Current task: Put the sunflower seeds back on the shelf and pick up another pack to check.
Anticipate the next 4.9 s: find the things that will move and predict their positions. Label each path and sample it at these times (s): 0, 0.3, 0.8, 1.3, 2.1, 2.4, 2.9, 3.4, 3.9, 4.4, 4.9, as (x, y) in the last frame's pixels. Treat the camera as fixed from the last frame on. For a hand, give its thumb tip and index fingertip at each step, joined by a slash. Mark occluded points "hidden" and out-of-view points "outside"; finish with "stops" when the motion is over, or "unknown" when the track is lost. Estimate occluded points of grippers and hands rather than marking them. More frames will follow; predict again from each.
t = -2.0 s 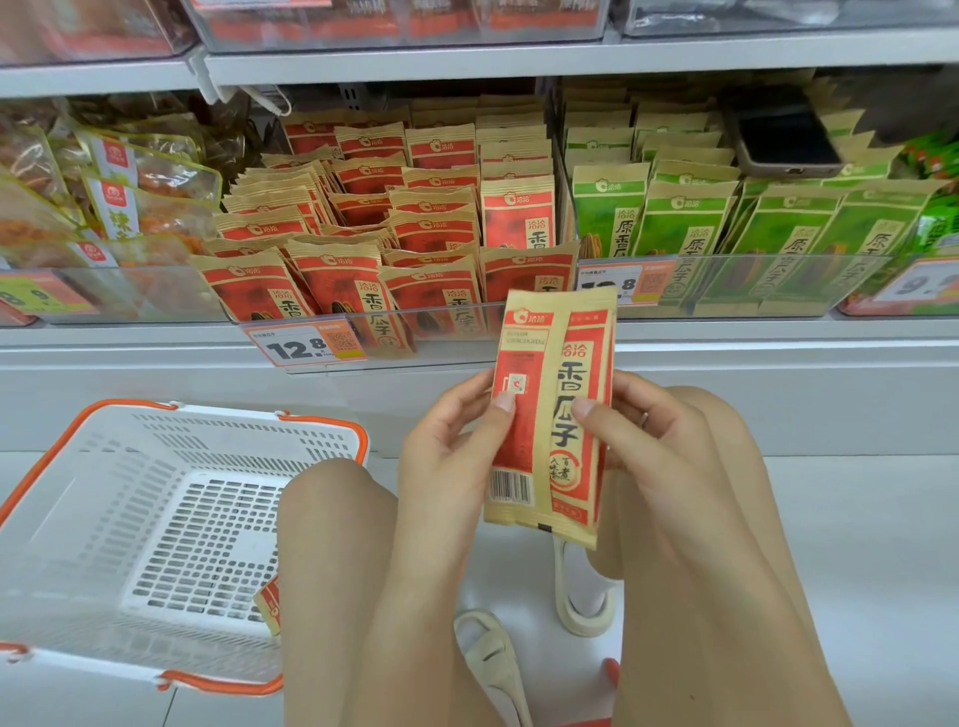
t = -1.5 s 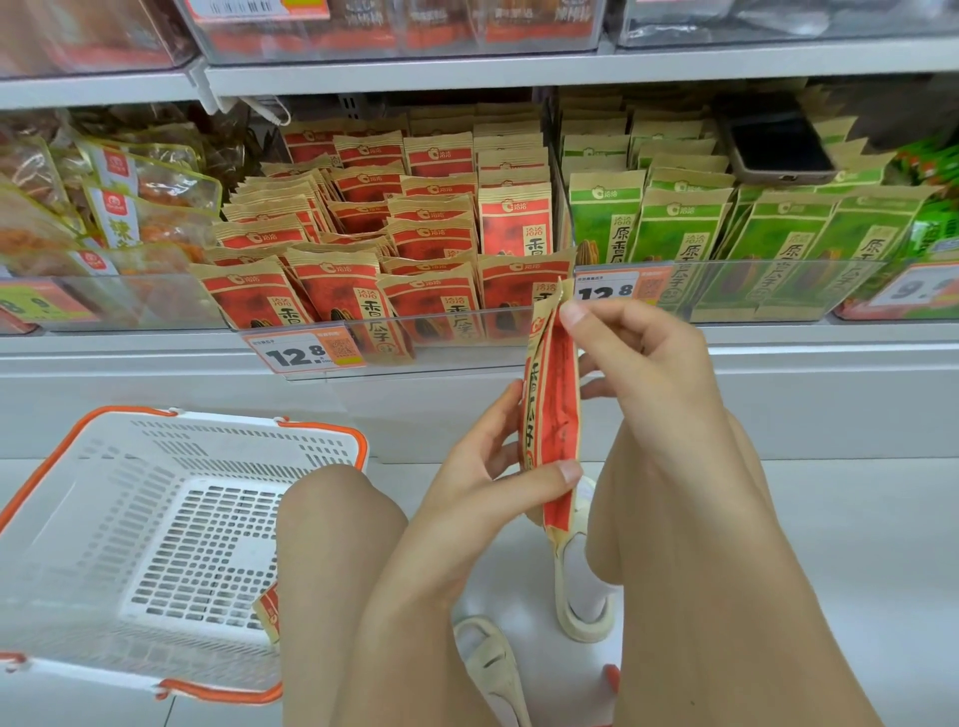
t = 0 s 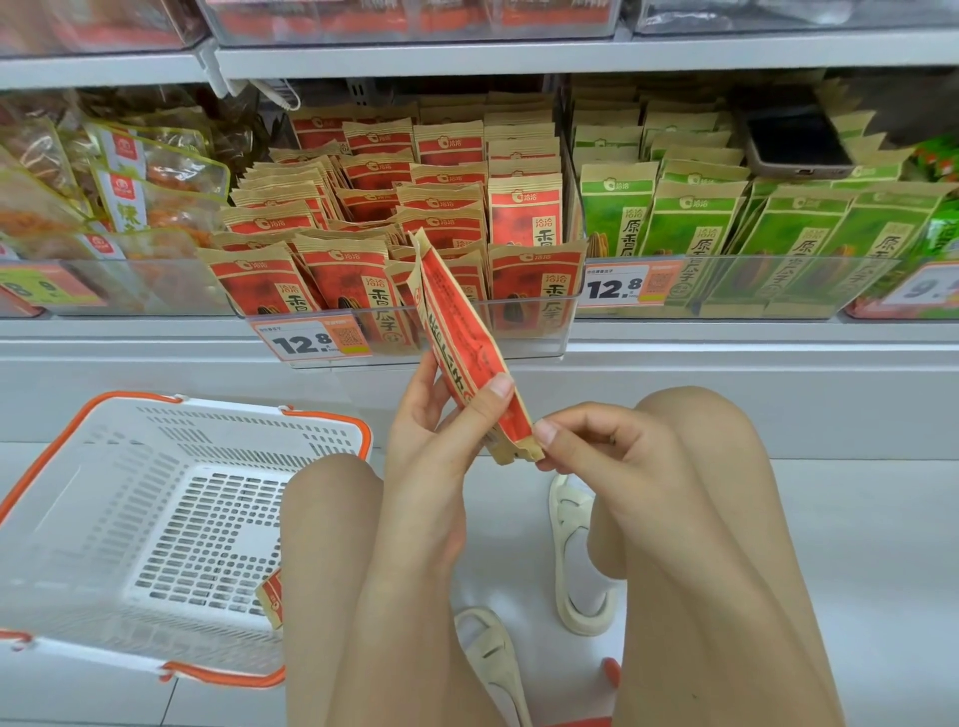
red sunflower seed pack: (470, 348) (529, 386) (599, 360) (689, 89) (530, 242) (531, 239) stops
red sunflower seed pack: (535, 291) (535, 291) (535, 291) (535, 291) (535, 291) (535, 291) (536, 272) (588, 161) (557, 273) (561, 342) (562, 387)
left hand: (509, 386)/(474, 351) (495, 394)/(552, 373) (570, 387)/(574, 360) (486, 236)/(494, 214) (494, 274)/(502, 264) (500, 271)/(503, 257) (499, 265)/(509, 257) (554, 133)/(531, 60) (549, 297)/(546, 271) (520, 360)/(511, 318) (587, 394)/(582, 356)
right hand: (539, 428)/(527, 442) (581, 360)/(562, 354) (626, 312)/(619, 314) outside/(784, 1) (538, 195)/(548, 191) (539, 191)/(555, 176) (541, 273)/(547, 243) (626, 132)/(619, 121) (590, 272)/(569, 263) (594, 346)/(582, 329) (583, 344)/(564, 348)

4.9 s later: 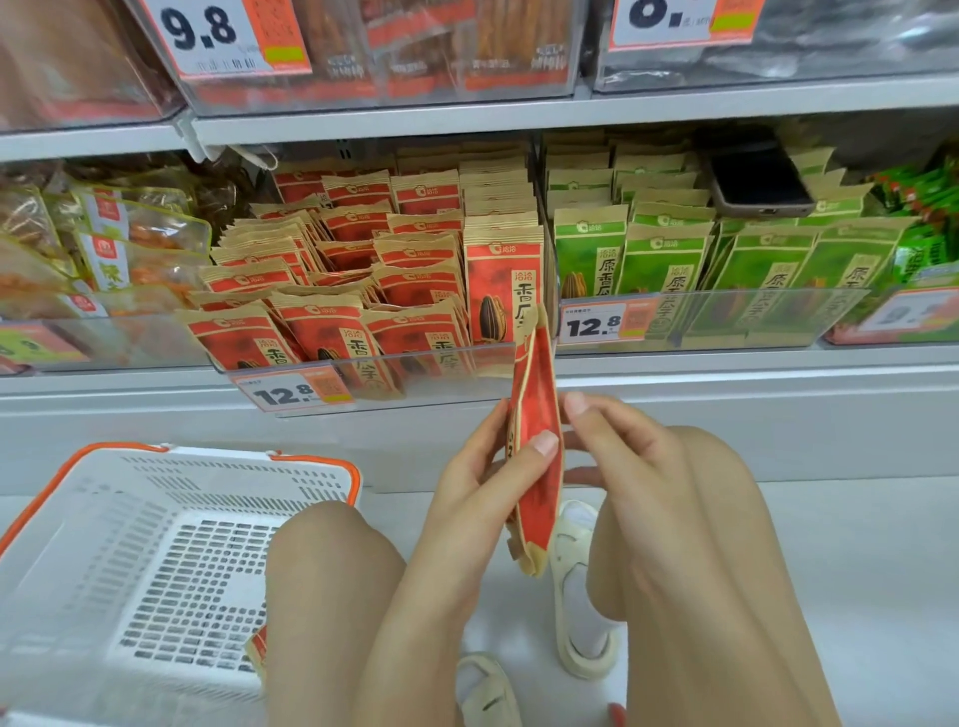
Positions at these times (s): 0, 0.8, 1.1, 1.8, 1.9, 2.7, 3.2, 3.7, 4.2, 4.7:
red sunflower seed pack: (535, 442) (546, 449) (451, 362) (457, 378) (468, 371) (486, 376) (504, 399) (522, 411) (520, 408) (473, 377)
left hand: (560, 449)/(557, 404) (562, 457)/(554, 399) (479, 371)/(464, 353) (511, 369)/(449, 334) (513, 363)/(458, 336) (486, 386)/(477, 327) (520, 417)/(496, 345) (534, 432)/(517, 364) (542, 431)/(510, 363) (505, 390)/(453, 346)
right hand: (555, 396)/(537, 399) (543, 334)/(535, 343) (550, 411)/(534, 429) (526, 452)/(529, 429) (548, 437)/(546, 418) (540, 459)/(510, 476) (521, 316)/(515, 313) (532, 327)/(525, 323) (527, 340)/(517, 338) (540, 496)/(546, 481)

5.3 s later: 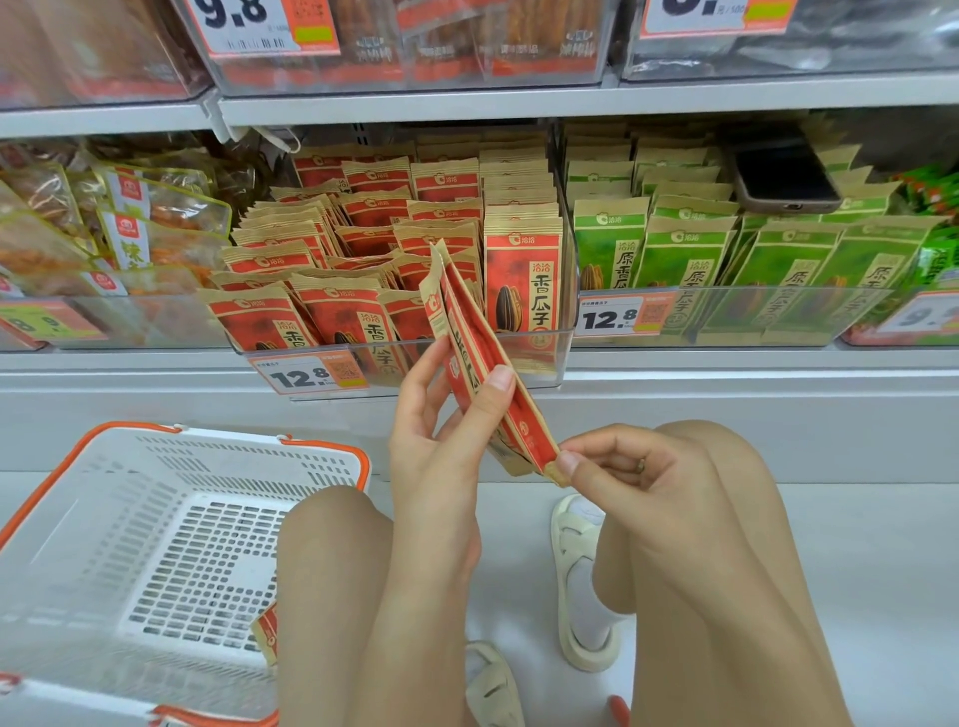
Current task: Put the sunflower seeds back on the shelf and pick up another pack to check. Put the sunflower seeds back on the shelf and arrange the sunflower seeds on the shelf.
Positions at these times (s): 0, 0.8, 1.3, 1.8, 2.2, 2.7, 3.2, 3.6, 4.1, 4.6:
red sunflower seed pack: (491, 367) (540, 376) (495, 258) (513, 248) (530, 319) (528, 307) (535, 281) (532, 280) (535, 292) (535, 292)
left hand: (516, 380)/(465, 331) (486, 388)/(534, 360) (497, 303)/(483, 255) (499, 249)/(501, 226) (501, 267)/(495, 275) (428, 282)/(410, 266) (380, 319)/(358, 283) (390, 308)/(369, 285) (336, 383)/(311, 346) (319, 381)/(311, 347)
right hand: (556, 459)/(554, 464) (581, 431)/(557, 397) (548, 301)/(558, 237) (537, 259)/(551, 233) (553, 278)/(558, 263) (549, 260)/(552, 233) (431, 296)/(436, 262) (409, 313)/(419, 275) (473, 357)/(471, 326) (512, 358)/(496, 334)

